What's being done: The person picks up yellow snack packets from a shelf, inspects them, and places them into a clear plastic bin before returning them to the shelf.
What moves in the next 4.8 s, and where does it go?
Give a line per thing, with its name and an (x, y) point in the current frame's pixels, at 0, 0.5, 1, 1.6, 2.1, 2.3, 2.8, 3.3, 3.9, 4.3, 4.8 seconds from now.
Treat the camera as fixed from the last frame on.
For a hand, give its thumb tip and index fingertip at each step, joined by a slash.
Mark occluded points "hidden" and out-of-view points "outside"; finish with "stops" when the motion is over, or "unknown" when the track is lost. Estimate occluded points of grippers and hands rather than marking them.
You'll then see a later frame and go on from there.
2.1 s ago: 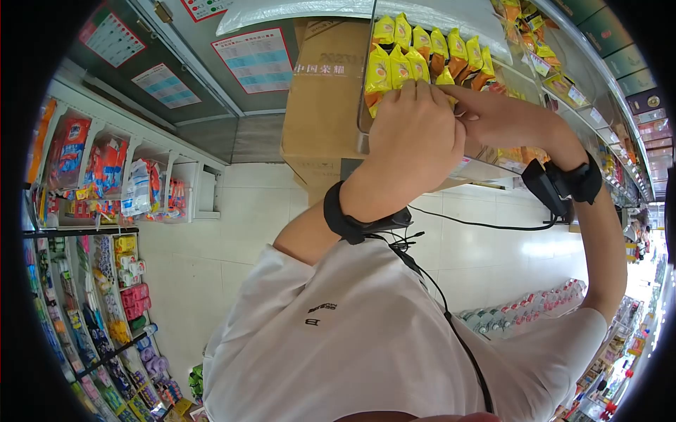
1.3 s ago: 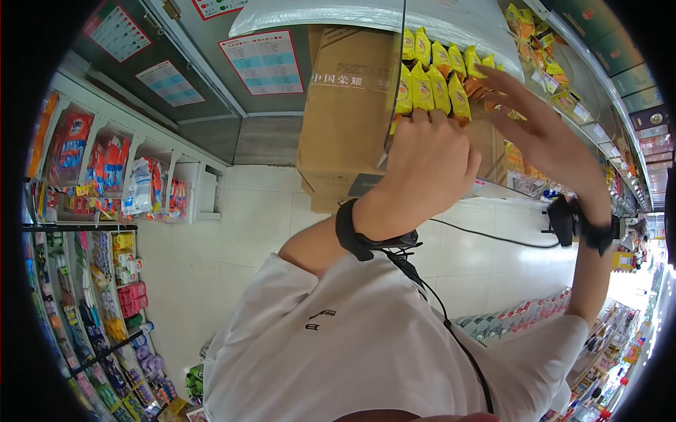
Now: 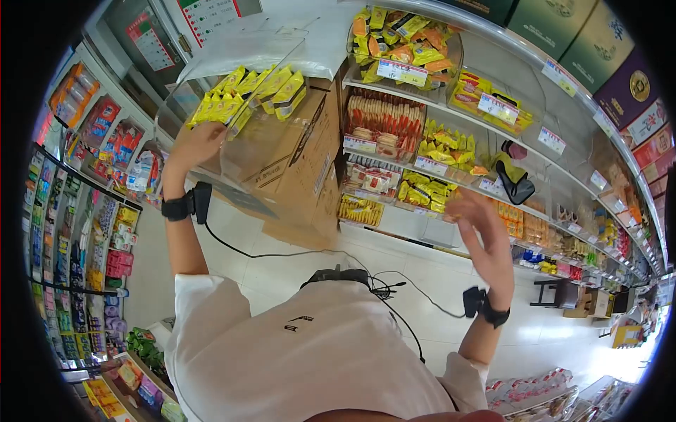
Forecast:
yellow snack packet: hidden (424, 43) (415, 74) (369, 96) (382, 108) (400, 103) (413, 94) (404, 115) hidden hidden hidden
yellow snack packet: hidden hidden hidden (437, 64) (447, 56) (453, 70) (440, 100) (431, 106) (399, 121) (368, 122) (362, 114)
left hand: (224, 133)/(222, 132) (248, 253)/(253, 232) (396, 125)/(393, 116) (371, 92)/(358, 83) (387, 107)/(376, 93) (401, 93)/(395, 90) (430, 95)/(419, 82) (388, 87)/(417, 94) (403, 116)/(395, 106) (372, 119)/(365, 113) (344, 102)/(357, 109)
right hand: (462, 223)/(460, 191) (430, 59)/(425, 47) (430, 94)/(430, 76) (439, 66)/(430, 49) (472, 57)/(468, 44) (459, 83)/(468, 62) (443, 109)/(456, 85) (445, 111)/(432, 79) (434, 61)/(423, 51) (401, 60)/(399, 45) (429, 63)/(436, 42)

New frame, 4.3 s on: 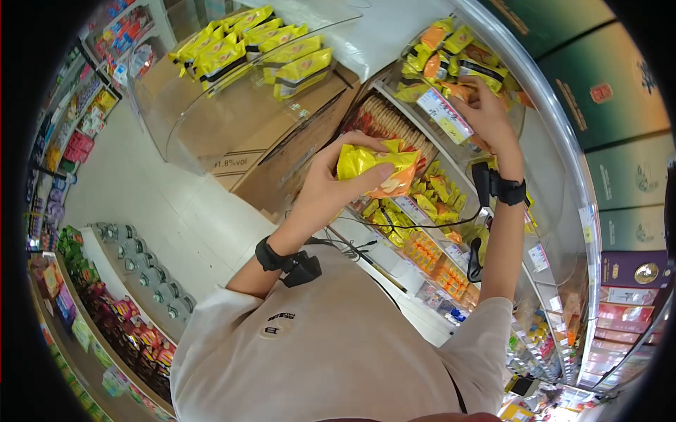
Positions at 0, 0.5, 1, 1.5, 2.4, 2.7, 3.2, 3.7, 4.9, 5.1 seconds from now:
yellow snack packet: hidden hidden hidden hidden hidden hidden (275, 312) (71, 162) (101, 48) (104, 42)
yellow snack packet: (378, 169) (376, 150) hidden hidden hidden hidden hidden (82, 184) (94, 81) (98, 71)
yellow snack packet: (465, 93) (483, 112) (394, 140) (367, 155) (353, 193) (354, 285) (258, 328) (68, 191) (70, 93) (76, 80)
yellow snack packet: hidden hidden hidden (473, 100) (410, 208) (407, 305) (305, 354) (90, 230) (228, 80) (237, 75)
left hand: (385, 171)/(381, 153) (364, 126)/(373, 136) (396, 147)/(382, 129) (364, 156)/(350, 138) (362, 197)/(369, 179) (365, 302)/(367, 262) (279, 353)/(265, 308) (70, 211)/(74, 160) (75, 100)/(98, 47) (73, 98)/(98, 41)
right hand: (454, 100)/(461, 82) (486, 134)/(510, 118) (418, 163)/(432, 149) (476, 113)/(480, 93) (412, 248)/(410, 247) (386, 343)/(397, 345) (291, 388)/(322, 370) (72, 246)/(60, 212) (198, 68)/(240, 43) (198, 71)/(246, 59)

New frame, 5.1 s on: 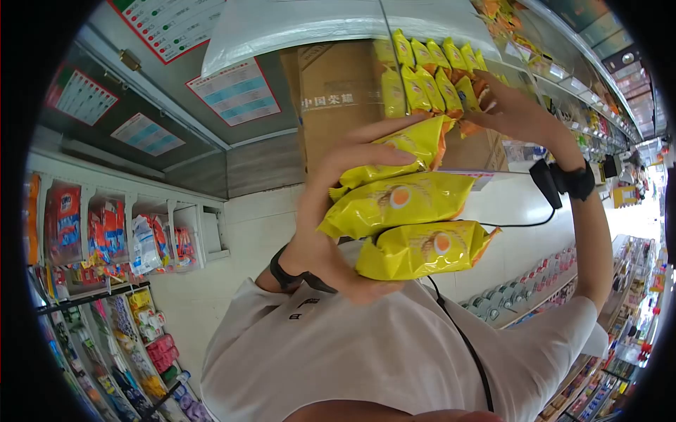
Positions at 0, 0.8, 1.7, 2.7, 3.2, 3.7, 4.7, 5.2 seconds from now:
yellow snack packet: (396, 151) (432, 125) (347, 107) (353, 99) (346, 105) (348, 102) (353, 103) (345, 106)
yellow snack packet: (399, 203) (484, 180) (463, 88) (479, 95) stops
yellow snack packet: (425, 250) (478, 236) (486, 88) (492, 76) (490, 91) (493, 91) (498, 93) (483, 99)
left hand: (404, 280)/(409, 153) (443, 256)/(436, 108) (337, 126)/(339, 91) (342, 109)/(349, 83) (336, 116)/(335, 90) (332, 110)/(338, 84) (342, 110)/(346, 84) (336, 114)/(336, 91)
right hand: (472, 113)/(477, 85) (494, 244)/(505, 143) (480, 95)/(492, 76) (489, 92)/(497, 62) (492, 100)/(494, 75) (491, 135)/(495, 120) (503, 100)/(505, 76) (490, 102)/(487, 81)

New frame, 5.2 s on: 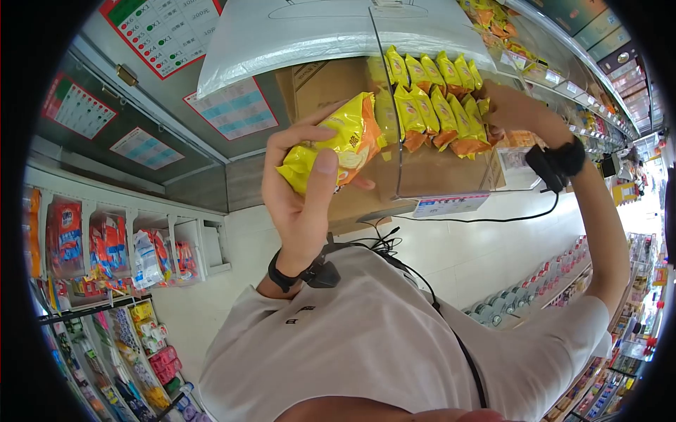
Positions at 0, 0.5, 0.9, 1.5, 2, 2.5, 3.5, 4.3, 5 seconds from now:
yellow snack packet: (336, 141) (349, 137) (381, 148) (478, 128) (414, 143) (406, 162) (387, 166) (382, 171) (398, 159)
left hand: (328, 151)/(327, 125) (347, 151)/(331, 111) (399, 168)/(354, 96) (301, 142)/(292, 116) (310, 164)/(310, 143) (308, 178)/(305, 154) (309, 193)/(312, 173) (341, 247)/(349, 237) (419, 155)/(410, 146)
right hand: (485, 116)/(482, 95) (487, 111)/(486, 102) (444, 154)/(418, 99) (501, 131)/(479, 95) (410, 137)/(425, 139) (417, 180)/(419, 159) (409, 187)/(407, 181) (408, 175)/(389, 152) (521, 294)/(533, 283)

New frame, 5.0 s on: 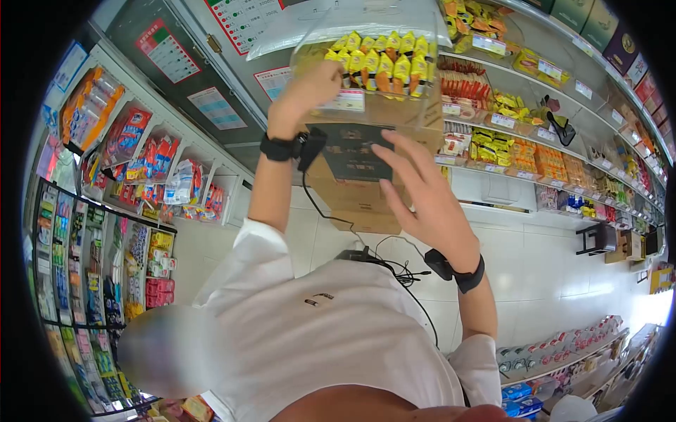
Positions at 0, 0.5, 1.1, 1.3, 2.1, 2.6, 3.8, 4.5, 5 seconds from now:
yellow snack packet: hidden hidden (457, 9) (461, 10) (527, 59) (504, 74) (489, 76) hidden hidden
yellow snack packet: hidden hidden hidden hidden hidden hidden (527, 66) (481, 92) (473, 96)
left hand: (333, 81)/(336, 80) (323, 71)/(321, 64) (492, 145)/(489, 139) (504, 117)/(501, 117) (530, 68)/(515, 55) (509, 74)/(490, 66) (485, 66)/(480, 68) (497, 91)/(468, 79) (492, 98)/(465, 86)
right hand: (389, 185)/(381, 150) (509, 141)/(508, 123) (448, 6)/(456, 1) (459, 8)/(461, 4) (540, 66)/(533, 57) (505, 35)/(496, 26) (531, 55)/(523, 47) (483, 19)/(478, 15) (471, 15)/outside

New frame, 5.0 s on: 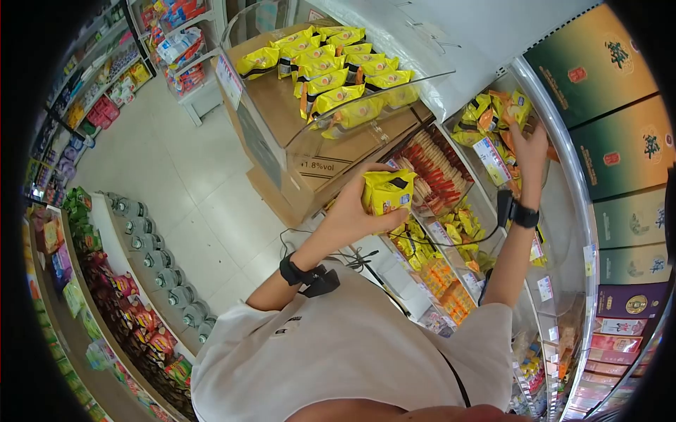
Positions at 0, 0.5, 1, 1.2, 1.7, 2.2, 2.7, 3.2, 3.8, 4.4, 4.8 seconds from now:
yellow snack packet: hidden hidden hidden hidden hidden hidden (271, 30) (279, 66) (274, 66) (252, 48) (252, 47)
yellow snack packet: (389, 192) (429, 192) (445, 221) (427, 222) (250, 272) (160, 148) (275, 32) (283, 71) (285, 68) (273, 75) (280, 75)
yellow snack packet: (515, 111) (476, 222) (472, 241) (444, 238) (273, 306) (155, 180) (274, 40) hidden hidden (276, 86) hidden
left hand: (405, 215)/(396, 174) (444, 210)/(436, 177) (445, 218)/(443, 203) (441, 252)/(428, 204) (288, 311)/(244, 238) (159, 213)/(158, 111) (217, 30)/(233, 18) (226, 48)/(228, 42) (228, 59)/(228, 44) (224, 58)/(225, 48) (224, 66)/(222, 50)
right hand: (510, 121)/(528, 109) (479, 239)/(500, 196) (477, 251)/(476, 227) (459, 251)/(454, 223) (286, 318)/(273, 225) (149, 209)/(203, 107) (230, 49)/(340, 19) (251, 73)/(314, 72) (265, 68)/(314, 58) (283, 60)/(297, 80) (264, 92)/(279, 102)

